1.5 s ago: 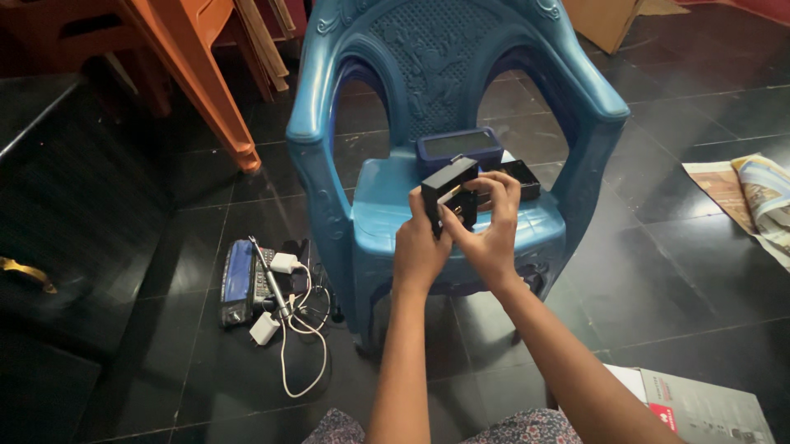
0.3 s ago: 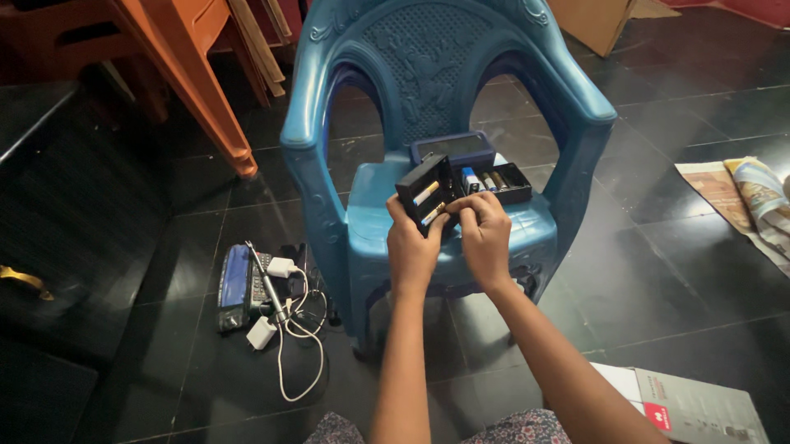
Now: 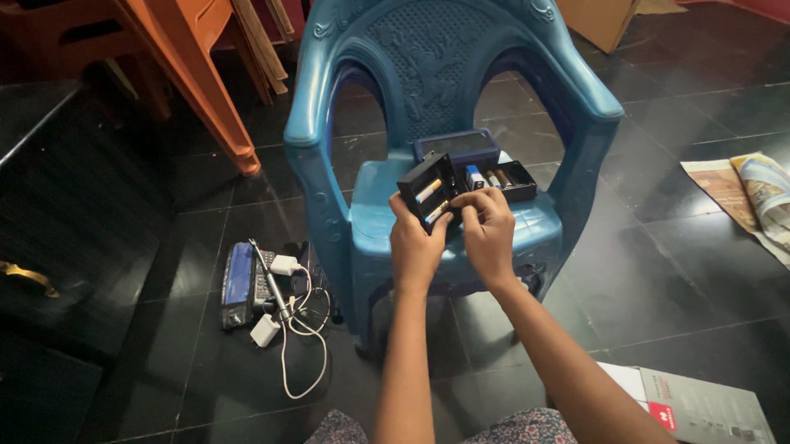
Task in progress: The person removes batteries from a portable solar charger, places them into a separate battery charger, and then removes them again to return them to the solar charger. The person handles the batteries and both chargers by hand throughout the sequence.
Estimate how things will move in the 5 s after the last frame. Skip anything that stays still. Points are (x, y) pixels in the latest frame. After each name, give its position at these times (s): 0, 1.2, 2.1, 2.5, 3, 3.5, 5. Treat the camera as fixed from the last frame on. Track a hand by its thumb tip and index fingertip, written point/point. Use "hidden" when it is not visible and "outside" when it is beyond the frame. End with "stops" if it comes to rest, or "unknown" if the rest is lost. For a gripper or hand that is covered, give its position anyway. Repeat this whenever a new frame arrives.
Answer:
black battery charger case: (431, 192) (430, 192) (399, 189) (401, 192) (412, 182) (441, 191) (445, 182)
white and gold AA battery: (437, 212) (437, 211) (408, 204) (410, 205) (419, 194) (445, 205) hidden
white and gold AA battery: hidden hidden hidden (451, 221) (470, 186) (475, 184) (443, 197)
left hand: (449, 212)/(413, 192) (447, 209)/(414, 192) (410, 196)/(377, 193) (385, 185)/(371, 189) (392, 180)/(384, 179) (424, 173)/(420, 184) (426, 176)/(426, 181)
right hand: (469, 204)/(457, 202) (466, 212)/(455, 203) (456, 206)/(457, 195) (449, 228)/(452, 211) (474, 188)/(474, 175) (480, 191)/(487, 165) (458, 210)/(446, 196)

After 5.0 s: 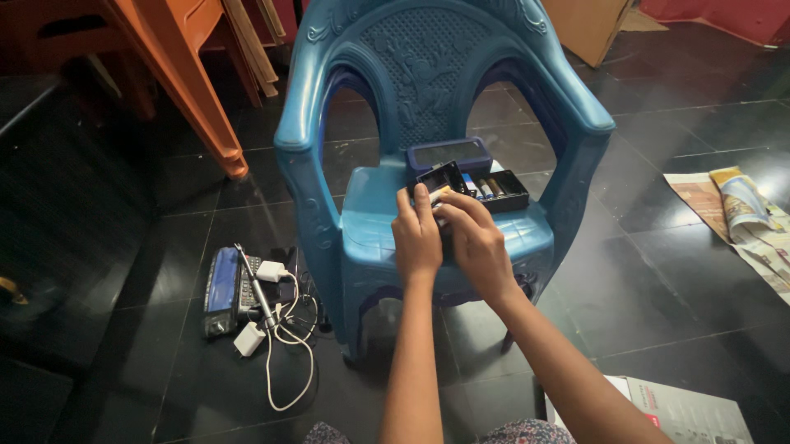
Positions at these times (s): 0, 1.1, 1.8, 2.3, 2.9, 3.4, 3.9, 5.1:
black battery charger case: (439, 192) (437, 191) (446, 209) (450, 207) (393, 199) (394, 202) (399, 203) (412, 206)
white and gold AA battery: hidden hidden (446, 224) (451, 222) (402, 213) (404, 213) (408, 216) (420, 219)
white and gold AA battery: (438, 207) hidden (444, 213) (448, 211) (393, 204) (394, 206) (400, 207) (412, 209)
white and gold AA battery: hidden hidden hidden hidden (442, 202) (447, 199) (452, 196) (434, 228)
left hand: (421, 186)/(421, 191) (431, 193)/(421, 196) (423, 205)/(425, 191) (426, 203)/(430, 192) (379, 208)/(362, 202) (369, 213)/(363, 205) (377, 206)/(368, 201) (383, 206)/(383, 191)
right hand: (453, 220)/(441, 207) (455, 225)/(440, 202) (434, 221)/(472, 174) (435, 219)/(475, 180) (451, 211)/(442, 193) (442, 206)/(444, 203) (454, 204)/(461, 196) (433, 226)/(452, 214)

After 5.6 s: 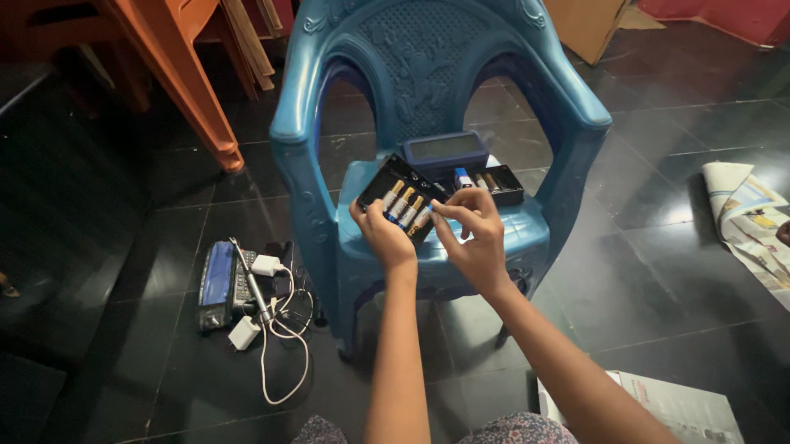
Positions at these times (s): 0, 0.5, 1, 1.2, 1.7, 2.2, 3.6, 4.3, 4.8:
black battery charger case: (402, 200) (401, 202) (399, 199) (400, 199) (402, 195) (411, 192) (393, 209) (396, 211) (429, 213)
white and gold AA battery: (411, 212) (410, 215) (411, 213) (409, 211) (412, 208) (420, 206) (401, 222) (406, 222) (429, 226)
white and gold AA battery: (401, 203) (400, 207) (402, 204) (400, 202) (404, 199) (413, 197) (390, 216) (395, 216) (423, 215)
white and gold AA battery: (421, 221) (421, 223) (422, 222) (438, 208) (422, 217) (428, 212) (411, 225) (417, 229) (435, 237)
white and gold AA battery: hidden (440, 191) (440, 191) (440, 191) (440, 191) hidden hidden (457, 183) (476, 182)
left hand: (374, 202)/(371, 190) (374, 201)/(372, 189) (376, 202)/(370, 193) (376, 198)/(366, 191) (386, 196)/(370, 189) (394, 195)/(383, 185) (361, 224)/(346, 201) (361, 219)/(352, 203) (391, 189)/(400, 181)
right hand: (434, 217)/(432, 202) (441, 228)/(431, 212) (424, 233)/(432, 208) (448, 215)/(457, 202) (426, 233)/(424, 221) (426, 226)/(423, 217) (431, 209)/(434, 202) (456, 193)/(464, 166) (472, 183)/(472, 174)

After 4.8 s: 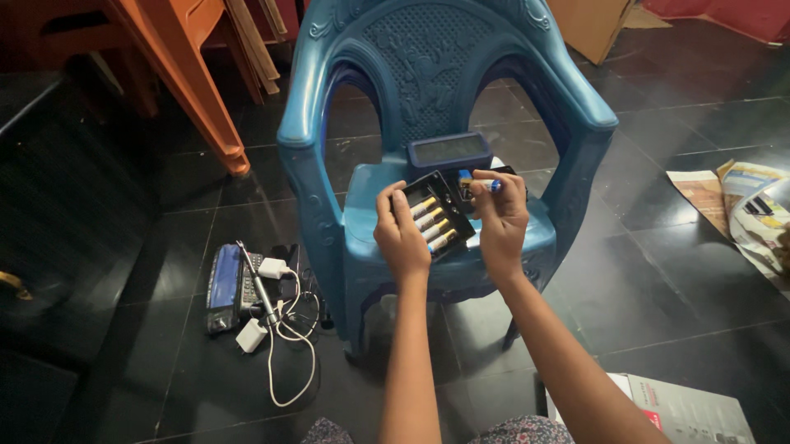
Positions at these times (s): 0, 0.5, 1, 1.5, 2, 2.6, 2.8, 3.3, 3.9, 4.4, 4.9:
white and gold AA battery: (481, 185) (473, 189) (474, 192) (447, 201) (427, 202) (425, 198) (428, 197) (432, 200) (402, 201) (403, 195) (411, 188)
left hand: (396, 193)/(406, 185) (403, 193)/(411, 185) (405, 192)/(411, 185) (403, 191)/(419, 184) (399, 191)/(418, 185) (413, 207)/(420, 185) (413, 209)/(418, 185) (415, 203)/(422, 186) (387, 209)/(376, 195) (375, 205)/(379, 183) (391, 204)/(386, 178)
right hand: (477, 186)/(478, 177) (478, 186)/(479, 168) (479, 191)/(495, 176) (451, 206)/(458, 197) (439, 218)/(425, 198) (453, 219)/(434, 189) (467, 204)/(481, 173) (452, 200)/(446, 192) (461, 196)/(443, 193) (428, 263)/(442, 186) (423, 256)/(460, 179)

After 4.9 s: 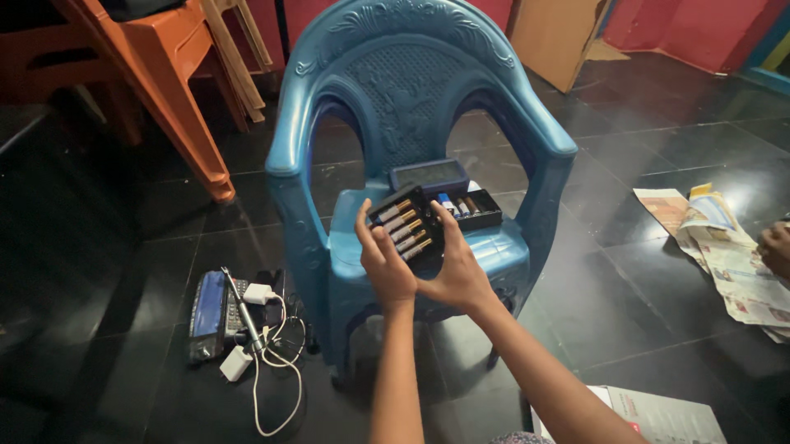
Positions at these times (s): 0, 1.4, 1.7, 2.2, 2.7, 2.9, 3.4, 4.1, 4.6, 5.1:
blue and white 9V battery: (446, 203) (446, 203) (446, 203) (446, 203) (446, 203) (446, 203) (443, 204) (489, 184) (473, 201) (478, 205)
black tray of batteries: (472, 211) (472, 211) (472, 211) (472, 211) (472, 211) (472, 211) (452, 216) (457, 219) stops
left hand: (374, 226)/(370, 202) (387, 217)/(373, 205) (392, 229)/(379, 210) (404, 232)/(376, 216) (413, 233)/(379, 215) (402, 240)/(378, 216) (404, 244)/(388, 224) (414, 242)/(387, 221) (416, 247)/(383, 223) (420, 250)/(382, 217)
right hand: (407, 275)/(439, 201) (409, 263)/(432, 236) (416, 266)/(429, 252) (412, 269)/(413, 242) (416, 271)/(421, 254) (419, 262)/(425, 250) (446, 201)/(451, 203) (497, 190)/(498, 195) (474, 211)/(487, 210) (469, 207)/(492, 194)

